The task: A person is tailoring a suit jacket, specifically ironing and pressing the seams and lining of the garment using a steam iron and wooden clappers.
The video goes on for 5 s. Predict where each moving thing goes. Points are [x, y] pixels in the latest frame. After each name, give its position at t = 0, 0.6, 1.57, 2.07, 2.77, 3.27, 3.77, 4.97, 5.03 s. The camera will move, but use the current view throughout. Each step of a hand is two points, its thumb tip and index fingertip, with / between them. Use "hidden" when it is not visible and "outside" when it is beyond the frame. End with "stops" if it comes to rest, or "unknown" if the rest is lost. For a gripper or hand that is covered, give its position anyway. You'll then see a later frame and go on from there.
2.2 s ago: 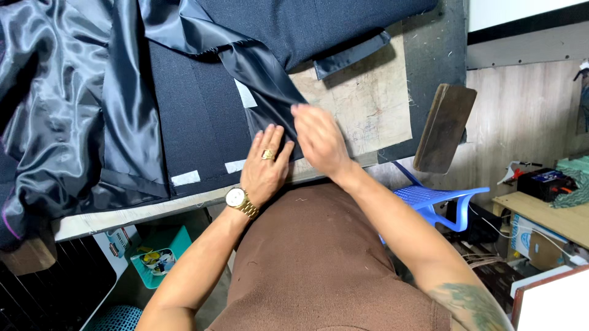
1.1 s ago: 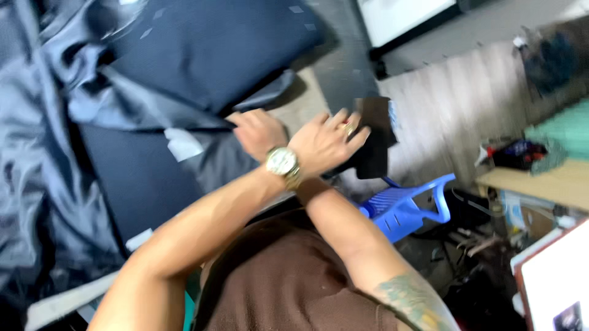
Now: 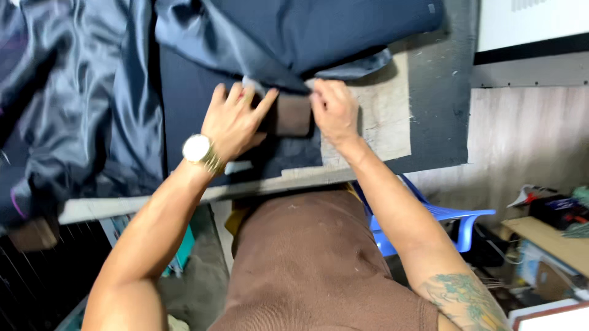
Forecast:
wooden tailor's clapper: [273, 114] [257, 108] stops
steam iron: hidden hidden outside outside [423, 105] [386, 147] stops
navy suit jacket with satin lining: [179, 92] [181, 142] stops
left hand: [261, 136]/[274, 93] [254, 181]/[252, 163] [271, 187]/[264, 175] [290, 185]/[272, 174] [276, 182]/[262, 168] [273, 181]/[259, 163] [275, 185]/[265, 166] [312, 196]/[309, 179] [311, 197]/[309, 180]
right hand: [314, 91]/[313, 85] [293, 183]/[292, 174] outside unknown

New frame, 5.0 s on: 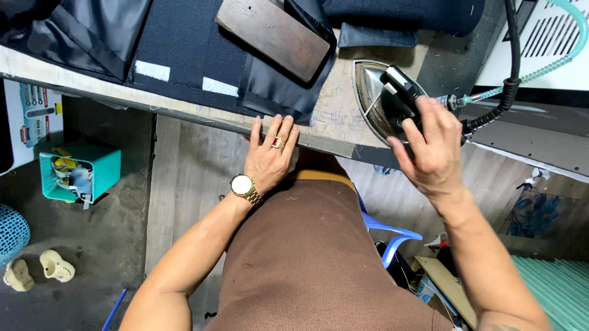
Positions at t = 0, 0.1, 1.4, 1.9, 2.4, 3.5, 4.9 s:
wooden tailor's clapper: [273, 36] [273, 36] [273, 36] [273, 36] [273, 36] [273, 36] [180, 18]
steam iron: [400, 103] [400, 103] [333, 123] [291, 119] [341, 132] [290, 114] [412, 115]
left hand: [293, 146]/[298, 126] [292, 146]/[298, 127] [261, 143]/[267, 137] [224, 121]/[214, 99] [226, 121]/[215, 98] [219, 120]/[209, 101] [174, 65]/[151, 14]
right hand: [389, 135]/[405, 119] [393, 141]/[409, 120] [314, 141]/[334, 126] [263, 142]/[287, 126] [324, 157]/[344, 139] [258, 137]/[287, 126] [341, 89]/[353, 84]

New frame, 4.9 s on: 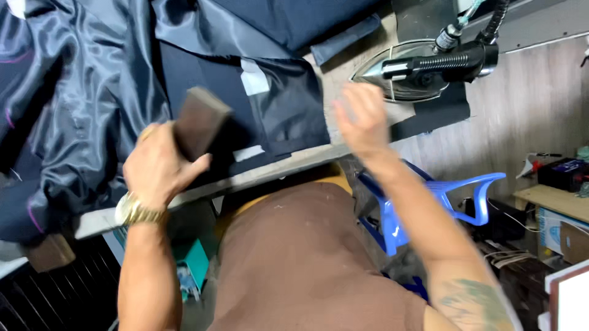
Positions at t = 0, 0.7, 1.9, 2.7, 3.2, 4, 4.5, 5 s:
wooden tailor's clapper: [195, 129] [119, 186] stops
navy suit jacket with satin lining: [156, 83] [156, 83] [131, 117] [132, 109] [114, 121] [122, 125] [127, 119] [161, 88]
left hand: [207, 162]/[177, 138] [157, 136]/[152, 126] [176, 123]/[172, 113] [213, 162]/[214, 150] [196, 175]/[201, 165] [188, 178]/[196, 167] [201, 161]/[207, 153] [248, 122]/[256, 110]
right hand: [335, 104]/[342, 95] [229, 165]/[231, 150] [220, 190]/[223, 186] [236, 173]/[233, 158] [234, 192]/[237, 182] [235, 194]/[237, 185] [225, 160]/[256, 137] [292, 128]/[316, 113]

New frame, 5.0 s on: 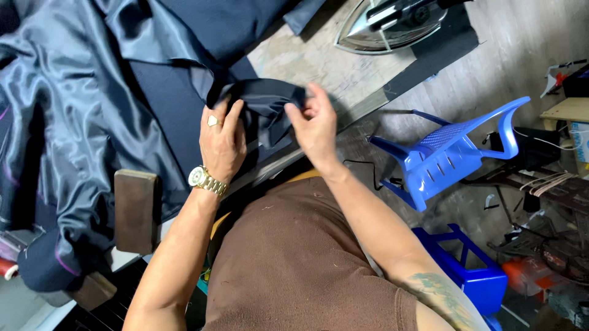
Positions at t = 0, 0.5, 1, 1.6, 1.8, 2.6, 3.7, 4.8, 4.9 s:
steam iron: [391, 24] [391, 24] [391, 24] [391, 24] [391, 24] [393, 22] [380, 153] [376, 125] [375, 130]
navy suit jacket with satin lining: [138, 106] [162, 86] [152, 103] [151, 108] [153, 103] [155, 103] [170, 107] stops
left hand: [238, 116]/[242, 102] [276, 92]/[281, 80] [276, 106]/[281, 92] [300, 119]/[305, 115] [297, 119]/[307, 116] [292, 117]/[310, 113] [317, 113]/[308, 106] [316, 112]/[305, 105] [316, 113]/[303, 106]
right hand: [285, 109]/[306, 86] [331, 101]/[339, 81] [318, 118]/[315, 112] [311, 111]/[315, 100] [313, 108]/[316, 99] outside [372, 166]/[373, 143] [358, 150]/[371, 122] [353, 157]/[369, 129]

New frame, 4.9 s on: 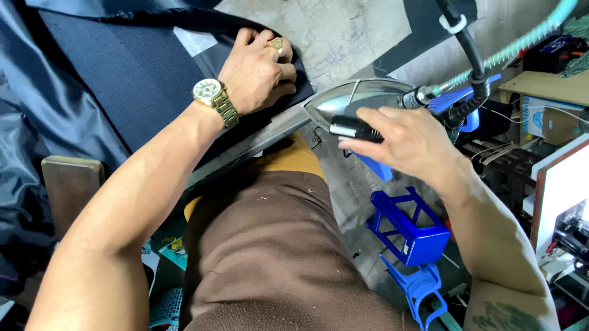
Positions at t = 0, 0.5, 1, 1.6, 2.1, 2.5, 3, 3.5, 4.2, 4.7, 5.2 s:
steam iron: [364, 113] [318, 126] [378, 123] [343, 99] [394, 8] [395, 4] [377, 11] stops
navy suit jacket with satin lining: [103, 78] [103, 78] [103, 78] [103, 78] [103, 78] [57, 86] [24, 143] [8, 158] [24, 157] [37, 154] [54, 141]
left hand: [298, 89]/[282, 80] [297, 85]/[284, 79] [297, 86]/[285, 74] [294, 75]/[286, 71] [267, 55]/[290, 51] [178, 123]/[187, 132] [104, 144]/[92, 134] [111, 145]/[96, 138] [165, 194]/[169, 188] [151, 183]/[153, 178] [178, 183]/[173, 171]
right hand: [341, 149]/[361, 117] [298, 159]/[321, 129] [355, 157]/[379, 127] [326, 136]/[345, 109] [379, 29]/outside [459, 7]/[433, 6] [237, 161]/[230, 149] [213, 186]/[211, 178] [205, 185]/[206, 179] [202, 189]/[202, 184] [219, 173]/[217, 166]

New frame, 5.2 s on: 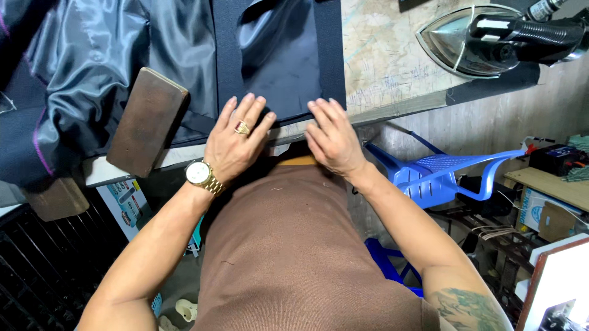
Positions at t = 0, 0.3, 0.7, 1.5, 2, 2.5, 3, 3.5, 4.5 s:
wooden tailor's clapper: [147, 121] [147, 121] [147, 121] [147, 121] [147, 121] [147, 121] [147, 121] [147, 121] [160, 121]
steam iron: [479, 40] [479, 40] [479, 40] [479, 40] [479, 40] [479, 40] [477, 43] [392, 113] [339, 183]
left hand: [267, 128]/[273, 112] [270, 136]/[272, 116] [286, 128]/[291, 111] [259, 57]/[261, 32] [273, 108]/[276, 83] [257, 115]/[276, 109] [260, 124]/[276, 120] [262, 129]/[275, 124] [175, 134]/[149, 110]
right hand: [304, 132]/[305, 125] [304, 146]/[306, 140] [314, 124]/[316, 118] [297, 126]/[296, 121] [294, 144]/[293, 136] [520, 80]/[572, 37] [510, 58]/[540, 31] [395, 103]/[404, 81] [312, 180]/[329, 167]

